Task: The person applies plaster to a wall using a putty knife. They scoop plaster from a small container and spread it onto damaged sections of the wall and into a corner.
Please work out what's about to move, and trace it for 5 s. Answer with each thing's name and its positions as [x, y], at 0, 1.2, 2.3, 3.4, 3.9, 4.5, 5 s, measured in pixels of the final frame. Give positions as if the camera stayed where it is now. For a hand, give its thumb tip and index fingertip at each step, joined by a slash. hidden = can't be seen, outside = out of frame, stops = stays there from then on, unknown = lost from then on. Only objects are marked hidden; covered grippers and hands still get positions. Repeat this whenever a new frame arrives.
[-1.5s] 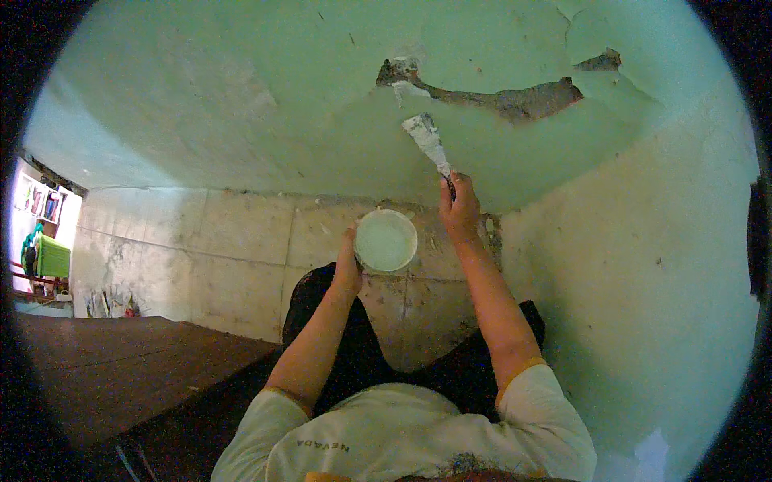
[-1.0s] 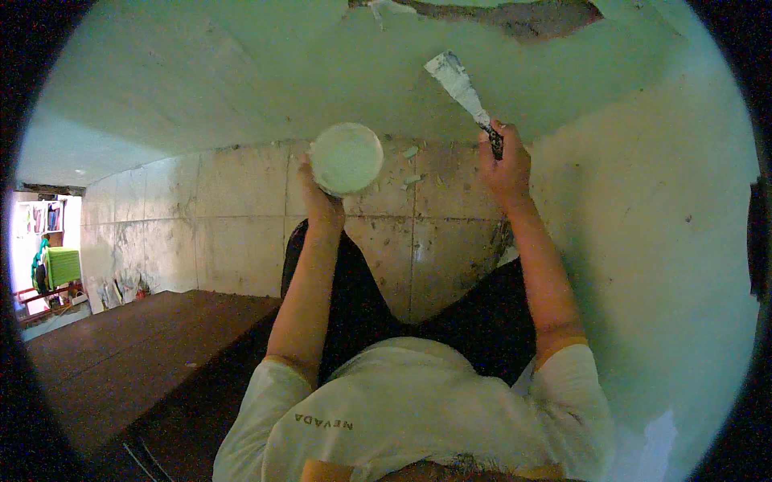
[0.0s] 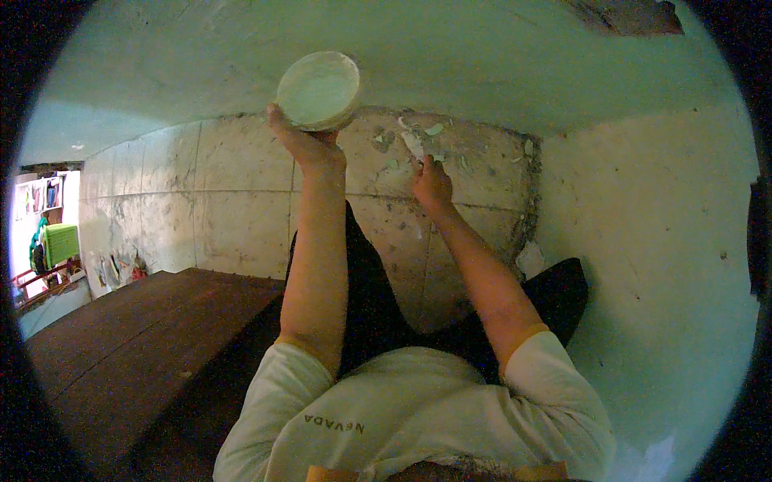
small round plastic tub of plaster: [318, 92] [302, 99] [318, 97] [336, 94] [382, 105] [399, 109] [399, 110]
putty knife with black handle: [416, 148] [432, 113] [464, 45] [476, 59] [444, 132] [432, 137] [429, 125]
left hand: [271, 110]/[295, 88] [262, 121]/[284, 97] [275, 117]/[296, 97] [286, 108]/[306, 92] [329, 97]/[346, 89] [354, 96]/[356, 84] [349, 97]/[363, 92]
right hand: [419, 170]/[427, 161] [435, 149]/[450, 134] [479, 79]/[471, 84] [491, 98]/[487, 104] [482, 158]/[480, 147] [456, 155]/[457, 152] [460, 149]/[458, 139]

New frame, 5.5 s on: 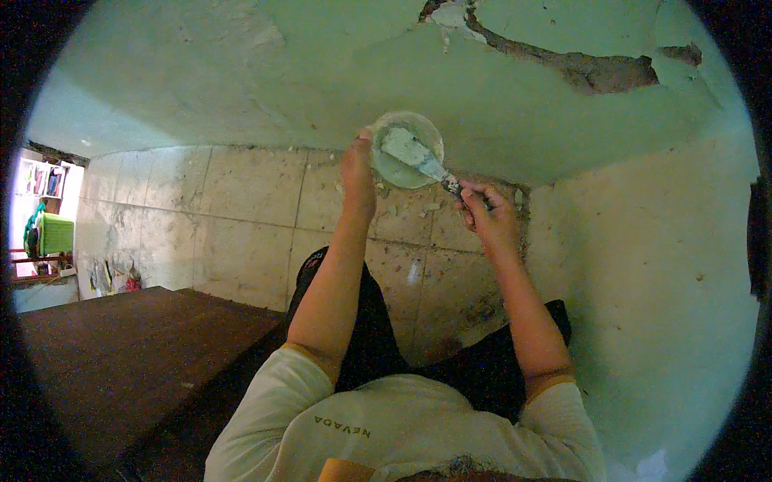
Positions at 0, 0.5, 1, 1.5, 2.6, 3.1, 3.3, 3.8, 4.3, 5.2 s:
small round plastic tub of plaster: [405, 149] [410, 153] [405, 149] [393, 148] [397, 153] [392, 153] [388, 151] [389, 148] [398, 151] [409, 168]
putty knife with black handle: [435, 170] [435, 176] [433, 170] [462, 114] [510, 89] [516, 92] [484, 59] [487, 73] [464, 170] [452, 183]
left hand: [362, 135]/[377, 135] [374, 137]/[380, 131] [362, 135]/[375, 131] [346, 137]/[364, 134] [348, 140]/[364, 136] [345, 140]/[360, 135] [341, 139]/[358, 133] [339, 138]/[357, 132] [354, 137]/[368, 135] [378, 143]/[386, 138]
right hand: [464, 191]/[461, 185] [444, 192]/[454, 180] [445, 193]/[455, 184] [477, 158]/[488, 144] [528, 111]/[521, 122] [532, 115]/[523, 124] [508, 87]/[504, 95] [512, 103]/[506, 114] [496, 190]/[499, 180] [468, 197]/[471, 194]

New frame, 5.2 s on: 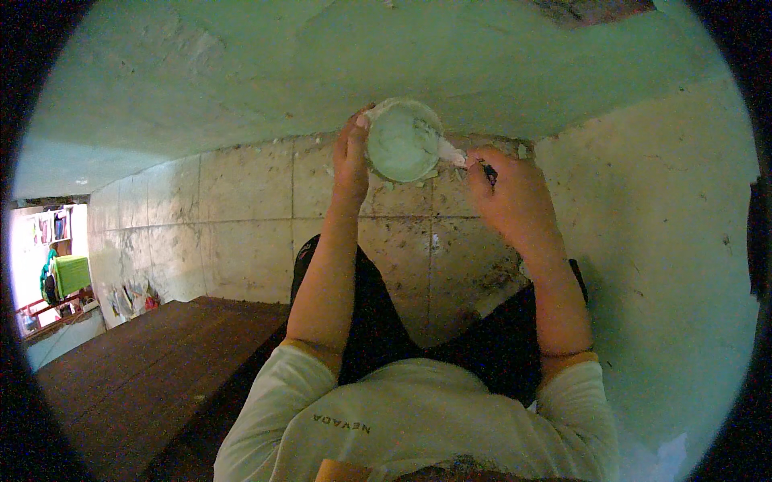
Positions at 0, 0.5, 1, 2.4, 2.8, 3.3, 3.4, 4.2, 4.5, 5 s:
small round plastic tub of plaster: [403, 140] [400, 136] [408, 130] [393, 130] [375, 131] [365, 137] stops
putty knife with black handle: [452, 153] [443, 163] [449, 162] [450, 137] [583, 105] [534, 55] [532, 53] [539, 58] [542, 60] [542, 77]
left hand: [362, 119]/[373, 111] [357, 120]/[368, 112] [356, 115]/[373, 111] [339, 115]/[364, 113] [326, 122]/[347, 114] [313, 132]/[334, 122] [309, 133]/[332, 120] [310, 128]/[335, 117] stops
right hand: [473, 167]/[477, 162] [467, 165]/[468, 168] [466, 168]/[467, 166] [493, 162]/[489, 167] [590, 154]/[577, 148] [506, 88]/[532, 77] [506, 83]/[531, 72] [523, 92]/[537, 80] [529, 100]/[547, 84] [532, 122]/[548, 105]

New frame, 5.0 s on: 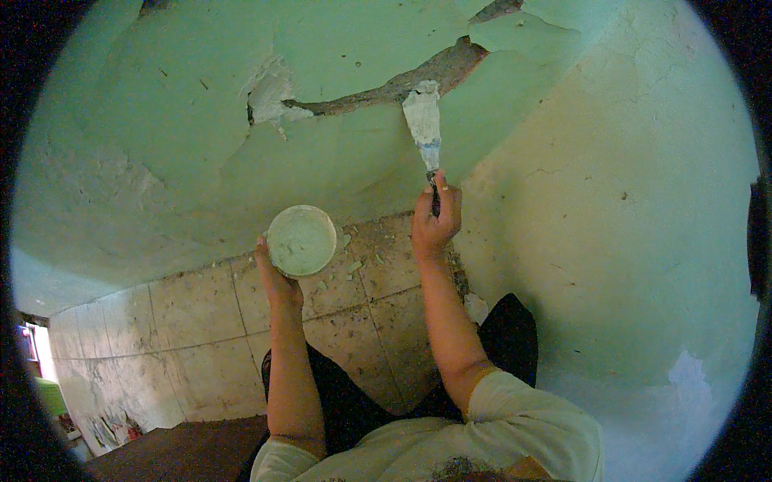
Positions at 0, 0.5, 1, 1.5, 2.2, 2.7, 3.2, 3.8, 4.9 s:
small round plastic tub of plaster: [300, 241] [302, 240] [302, 240] [305, 238] [309, 235] [323, 233] [333, 252] [344, 251] [345, 250]
putty knife with black handle: [429, 151] [424, 149] [409, 152] [380, 168] [377, 173] [377, 241] [352, 238] [362, 242] [377, 248]
left hand: [259, 241]/[276, 230] [261, 241]/[276, 229] [262, 241]/[276, 229] [263, 238]/[276, 230] [266, 238]/[279, 226] [277, 229]/[290, 220] [293, 234]/[308, 232] [303, 230]/[316, 226] [307, 228]/[318, 227]
right hand: [432, 189]/[440, 172] [423, 185]/[433, 168] [402, 194]/[412, 175] [381, 209]/[393, 188] [380, 213]/[394, 192] [396, 255]/[402, 243] [372, 243]/[370, 233] [383, 252]/[380, 242] [394, 252]/[394, 243]

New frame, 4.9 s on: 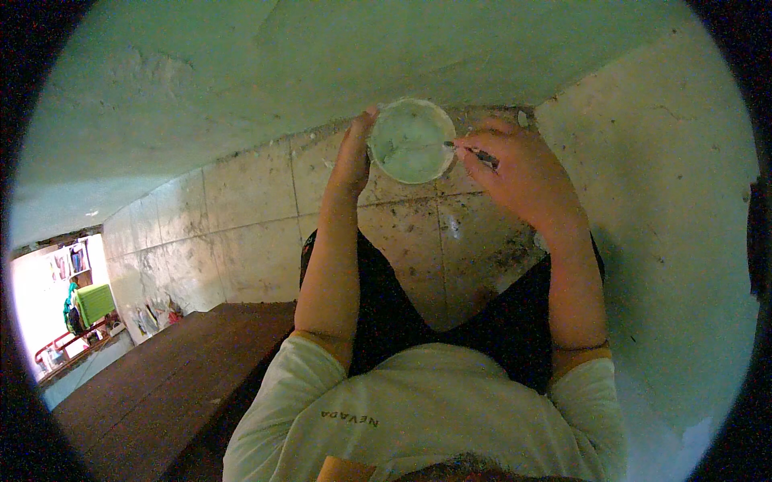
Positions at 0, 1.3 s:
right hand: [467, 154]/[469, 143] [482, 131]/[476, 135]

